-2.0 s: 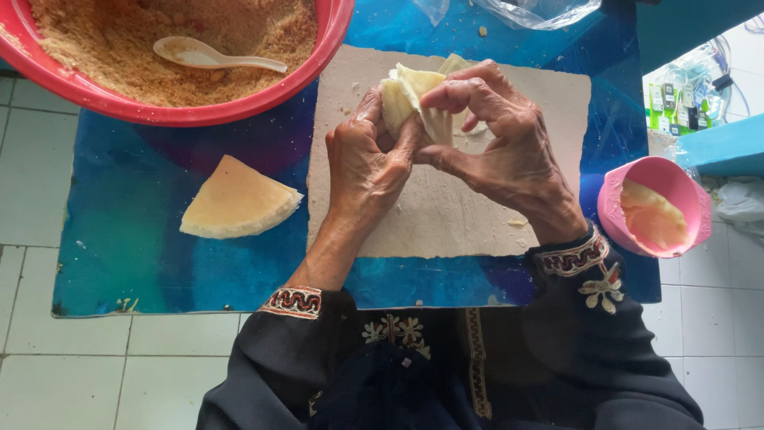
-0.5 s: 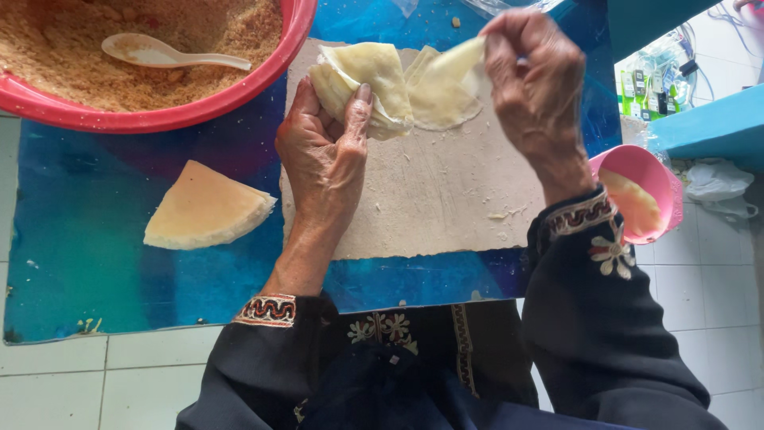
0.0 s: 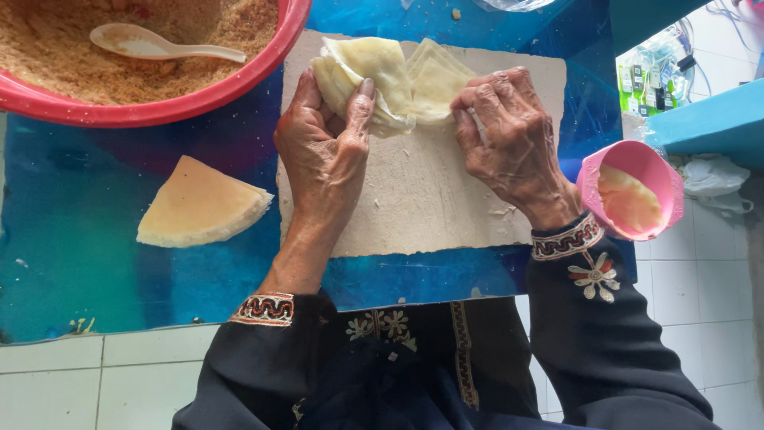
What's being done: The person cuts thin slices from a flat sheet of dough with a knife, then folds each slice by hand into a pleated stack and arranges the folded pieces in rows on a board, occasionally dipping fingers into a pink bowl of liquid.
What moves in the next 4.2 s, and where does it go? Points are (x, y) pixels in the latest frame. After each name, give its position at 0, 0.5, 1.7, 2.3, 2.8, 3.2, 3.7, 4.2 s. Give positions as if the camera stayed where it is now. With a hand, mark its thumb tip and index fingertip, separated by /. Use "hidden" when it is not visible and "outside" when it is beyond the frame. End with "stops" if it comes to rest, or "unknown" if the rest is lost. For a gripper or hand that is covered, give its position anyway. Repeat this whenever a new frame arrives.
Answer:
stack of thin dough wrappers: (364, 81) (366, 83) (380, 95) (385, 88) (384, 91) (381, 97) stops
thin dough wrapper: hidden hidden (411, 67) (400, 77) (397, 76) (404, 78) (434, 80) (482, 38)
left hand: (372, 84)/(357, 63) (372, 86)/(357, 66) (396, 94)/(389, 76) (378, 87)/(387, 75) (378, 88)/(386, 77) (404, 100)/(388, 73) (391, 88)/(376, 82) (386, 85)/(375, 82)
right hand: (461, 113)/(463, 106) (460, 123)/(457, 113) (419, 94)/(423, 78) (402, 110)/(411, 96) (400, 105)/(410, 94) (424, 91)/(420, 79) (456, 78)/(443, 68) (483, 49)/(486, 43)

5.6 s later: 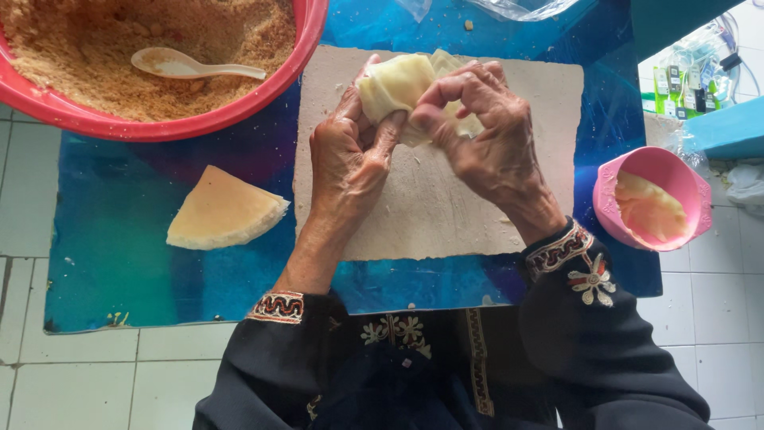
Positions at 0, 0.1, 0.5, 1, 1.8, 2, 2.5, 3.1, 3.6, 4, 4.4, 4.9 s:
stack of thin dough wrappers: (396, 90) (397, 86) (398, 93) (384, 92) (379, 86) (379, 86) (382, 88) (380, 90) (399, 87) (391, 103) (400, 110) (397, 110)
thin dough wrapper: hidden hidden (398, 96) (465, 66) (456, 116) (455, 120) (460, 127) stops
torn thin dough wrapper: hidden hidden hidden hidden hidden hidden hidden hidden hidden (410, 86) (467, 101) (441, 113)
left hand: (405, 116)/(382, 58) (404, 113)/(386, 63) (409, 118)/(389, 64) (387, 102)/(380, 76) (379, 99)/(371, 73) (380, 98)/(371, 75) (382, 100)/(375, 76) (382, 101)/(374, 76) (405, 109)/(396, 73) (411, 110)/(396, 77) (404, 101)/(393, 71) (425, 120)/(410, 80)
right hand: (410, 123)/(424, 106) (409, 129)/(424, 109) (415, 118)/(424, 103) (499, 58)/(497, 54) (463, 145)/(473, 137) (465, 150)/(473, 143) (470, 135)/(475, 127) (470, 108)/(476, 106) (412, 124)/(425, 107) (423, 119)/(430, 99) (511, 83)/(482, 90) (462, 114)/(445, 110)

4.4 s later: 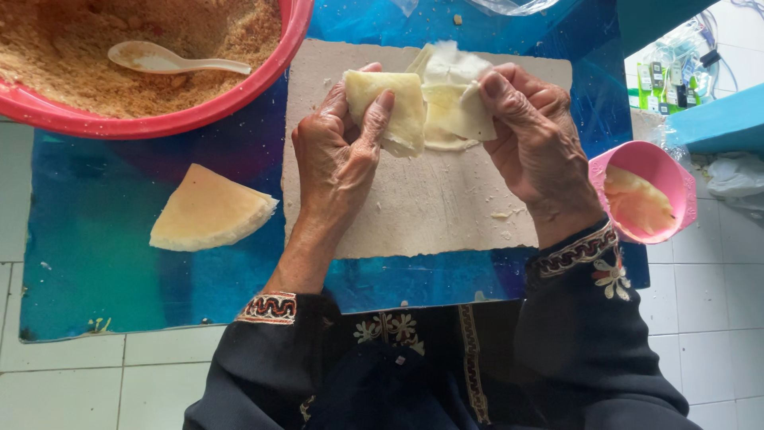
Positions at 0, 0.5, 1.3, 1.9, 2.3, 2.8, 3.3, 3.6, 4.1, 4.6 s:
stack of thin dough wrappers: (389, 105) (386, 105) (387, 107) (381, 103) (381, 101) (360, 94) stops
torn thin dough wrapper: (456, 96) (430, 108) (434, 103) (433, 106) (470, 89) (488, 63) (447, 123) (466, 113) (501, 92) hidden
left hand: (393, 97)/(381, 66) (415, 115)/(398, 75) (416, 121)/(400, 74) (410, 124)/(397, 72) (396, 127)/(388, 73) (381, 116)/(367, 66) stops
right hand: (500, 77)/(471, 85) (451, 108)/(435, 105) (462, 89)/(447, 80) (462, 92)/(450, 81) (510, 63)/(492, 54) (480, 69)/(488, 62) (461, 145)/(460, 134) (491, 105)/(491, 98) (516, 88)/(519, 76) outside

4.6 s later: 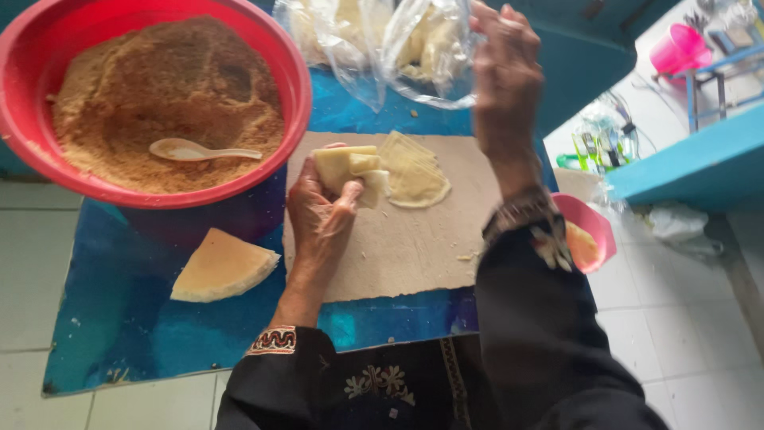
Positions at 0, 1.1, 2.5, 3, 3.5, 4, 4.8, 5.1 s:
stack of thin dough wrappers: (346, 170) (355, 180) (360, 189) (359, 191) (369, 199) (347, 184) stops
thin dough wrapper: hidden (384, 189) (392, 185) (404, 193) (408, 201) (422, 155) (420, 198) (414, 194)
left hand: (357, 184)/(346, 150) (377, 185)/(362, 156) (399, 203)/(382, 172) (398, 207)/(380, 169) (396, 191)/(388, 181) (365, 168)/(353, 152) stops
right hand: (474, 45)/(467, 16) (403, 179)/(390, 175) (412, 179)/(408, 169) (415, 174)/(409, 168) (417, 192)/(401, 182) (419, 153)/(423, 148) (423, 208)/(424, 194) (430, 184)/(429, 178)

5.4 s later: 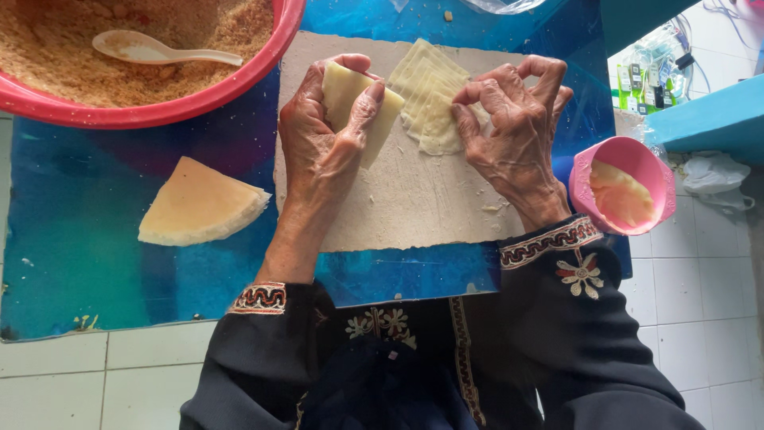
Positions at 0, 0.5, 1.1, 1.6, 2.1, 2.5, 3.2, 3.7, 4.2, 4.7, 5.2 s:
stack of thin dough wrappers: (358, 103) (358, 105) (357, 104) (357, 106) (352, 108) (353, 108) (361, 104) (377, 98) (392, 102) (394, 106) (403, 106)
thin dough wrapper: (438, 123) (438, 125) (436, 122) (454, 126) stops
left hand: (381, 87)/(367, 66) (378, 89)/(365, 68) (379, 87)/(365, 66) (379, 93)/(363, 61) (375, 97)/(358, 65) (377, 97)/(358, 63) (374, 113)/(354, 56) (371, 127)/(356, 41) (391, 136)/(356, 37) (409, 137)/(368, 34) (406, 131)/(385, 48)
right hand: (453, 111)/(460, 106) (446, 109)/(454, 104) (453, 109)/(459, 105) (481, 134)/(476, 130) (465, 119)/(468, 114) (464, 122)/(472, 121) (448, 146)/(457, 140) (451, 143)/(459, 139) (407, 125)/(414, 117) (419, 131)/(422, 124) (421, 130)/(424, 110)

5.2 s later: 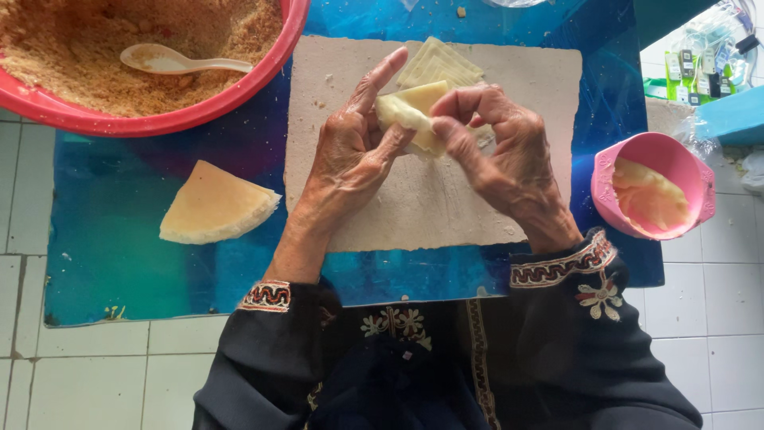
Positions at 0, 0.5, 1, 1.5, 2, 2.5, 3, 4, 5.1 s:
stack of thin dough wrappers: (417, 105) (414, 119) (393, 102) (394, 103) (407, 97) (409, 97) (412, 119) (399, 102) (409, 101)
thin dough wrapper: (408, 117) (482, 100) (456, 122) (460, 138) (450, 153) (450, 153) (450, 153) hidden hidden
thin dough wrapper: hidden hidden hidden hidden hidden (407, 110) (443, 108) (465, 144) (447, 156)
left hand: (419, 130)/(398, 47) (406, 106)/(395, 50) (378, 86)/(357, 36) (382, 88)/(359, 35) (393, 124)/(367, 27) (419, 133)/(379, 30) (412, 110)/(387, 37) (391, 93)/(363, 29) (421, 122)/(382, 31)
right hand: (434, 128)/(437, 108) (512, 88)/(497, 85) (469, 118)/(475, 103) (473, 153)/(462, 138) (463, 153)/(456, 118) (428, 117)/(426, 105) (455, 100)/(456, 87) (475, 161)/(473, 150) (429, 115)/(428, 102)

